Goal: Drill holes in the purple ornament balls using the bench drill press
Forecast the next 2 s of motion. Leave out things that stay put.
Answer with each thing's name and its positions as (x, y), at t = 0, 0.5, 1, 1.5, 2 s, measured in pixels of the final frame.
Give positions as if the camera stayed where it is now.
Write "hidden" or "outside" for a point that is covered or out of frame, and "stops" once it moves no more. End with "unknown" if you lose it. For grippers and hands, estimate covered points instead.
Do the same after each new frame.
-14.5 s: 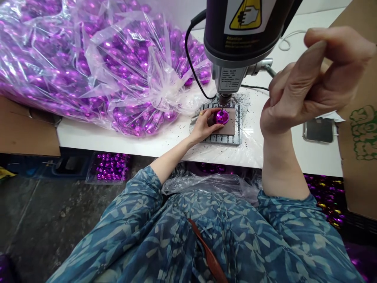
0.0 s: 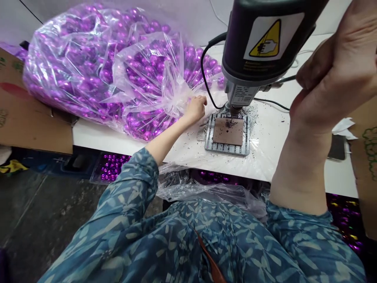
shiny purple ornament ball: hidden hidden hidden (217, 124) (227, 124)
drill press feed lever: hidden (290, 76) (288, 79) (286, 83) (287, 85)

